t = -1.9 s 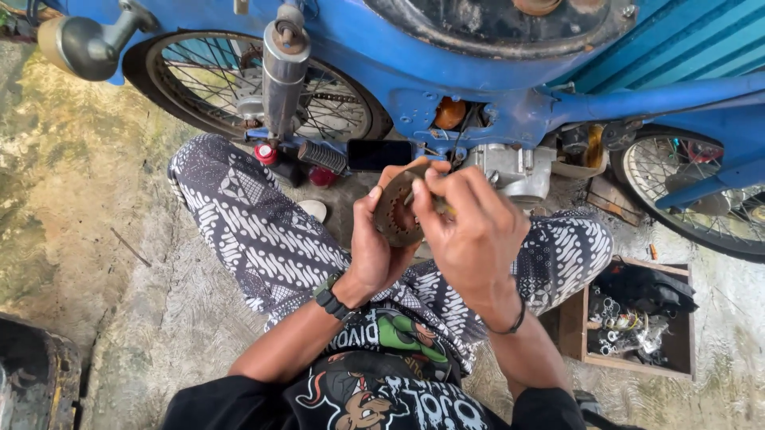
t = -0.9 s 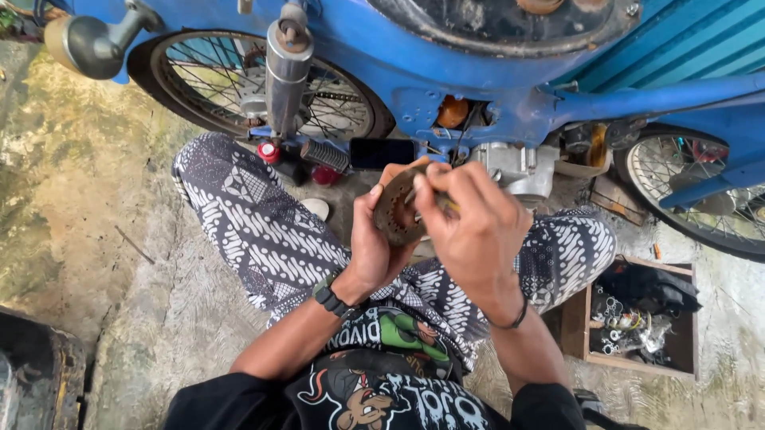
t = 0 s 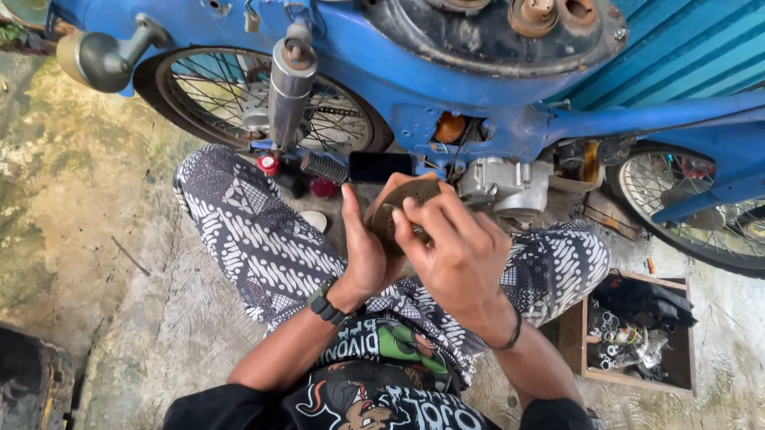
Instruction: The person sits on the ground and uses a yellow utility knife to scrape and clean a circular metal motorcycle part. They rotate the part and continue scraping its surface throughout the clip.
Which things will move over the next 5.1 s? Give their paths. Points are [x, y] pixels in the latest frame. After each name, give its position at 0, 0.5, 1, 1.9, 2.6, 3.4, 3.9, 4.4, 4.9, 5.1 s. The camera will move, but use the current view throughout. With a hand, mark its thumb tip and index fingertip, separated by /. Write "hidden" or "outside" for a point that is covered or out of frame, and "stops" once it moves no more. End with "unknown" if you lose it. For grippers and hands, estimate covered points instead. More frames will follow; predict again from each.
round rusty metal clutch plate: [403, 213] [416, 212] [426, 213] [431, 220] [430, 217] [425, 218] stops
left hand: [345, 186]/[431, 181] [358, 182]/[451, 187] [370, 181]/[467, 188] [368, 183]/[465, 197] [368, 176]/[474, 200] [361, 177]/[464, 200] [360, 180]/[465, 206] [359, 166]/[459, 200] [358, 176]/[461, 208] [353, 180]/[463, 205]
right hand: [395, 214]/[409, 214] [410, 215]/[423, 214] [417, 220]/[427, 223] [441, 201]/[452, 207] [425, 220]/[431, 221] [421, 221]/[427, 224] [417, 225]/[425, 233] [414, 222]/[422, 227] [416, 221]/[424, 229] [421, 217]/[432, 221]

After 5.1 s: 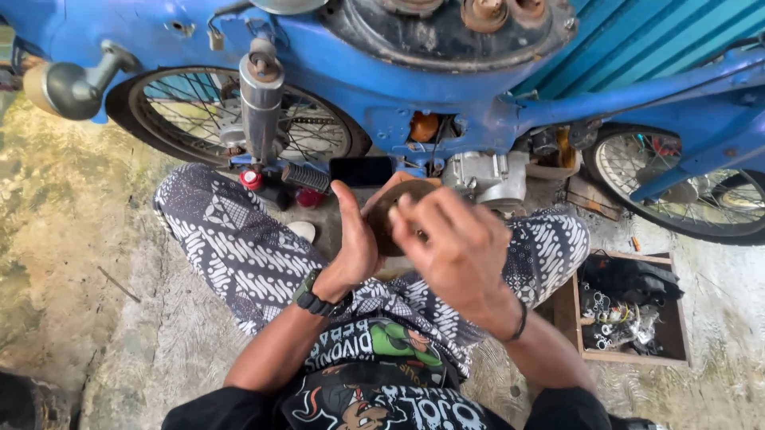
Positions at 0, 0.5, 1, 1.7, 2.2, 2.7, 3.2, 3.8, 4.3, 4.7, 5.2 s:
round rusty metal clutch plate: [398, 215] [399, 216] [402, 219] [399, 204] [400, 191] [397, 194] [386, 194] [398, 178] [401, 182] [398, 188] [400, 190]
yellow utility knife: hidden hidden [474, 188] [449, 213] [458, 199] [451, 210] [574, 257] [451, 197] [423, 197] [434, 189] [431, 194]
left hand: [324, 183]/[435, 197] [332, 181]/[433, 197] [360, 180]/[426, 182] [393, 174]/[411, 166] [350, 184]/[403, 168] [345, 175]/[404, 159] [345, 176]/[397, 152] [354, 167]/[407, 129] [367, 167]/[419, 136] [360, 173]/[406, 143] [367, 177]/[417, 146]
right hand: [396, 213]/[407, 215] [395, 217]/[402, 214] [448, 169]/[459, 172] [425, 196]/[428, 202] [434, 183]/[428, 194] [426, 189]/[433, 192] [584, 232]/[568, 236] [447, 206]/[444, 167] [419, 199]/[417, 170] [428, 194]/[433, 162] [431, 198]/[433, 167]

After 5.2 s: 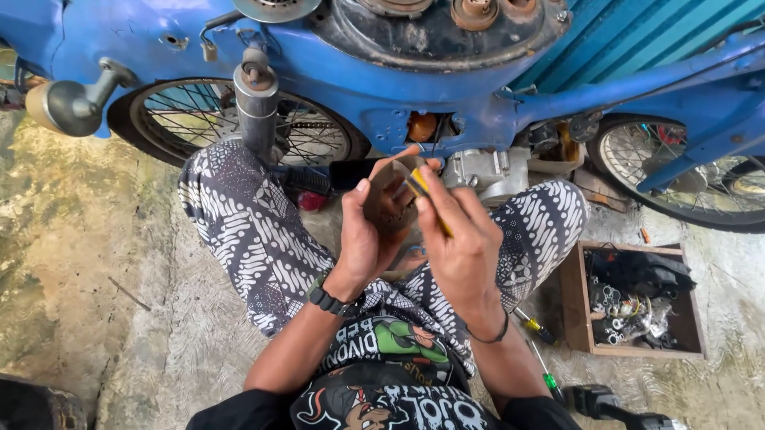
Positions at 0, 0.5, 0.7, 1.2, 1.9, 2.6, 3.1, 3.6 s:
yellow utility knife: [427, 197] [414, 201] [418, 194] [410, 202] [405, 201] [402, 202] [415, 195] [421, 193]
right hand: [427, 201]/[427, 169] [414, 218]/[412, 184] [419, 212]/[419, 179] [409, 218]/[408, 187] [406, 218]/[403, 188] [405, 219]/[404, 188] [419, 212]/[416, 181] [419, 202]/[421, 173]

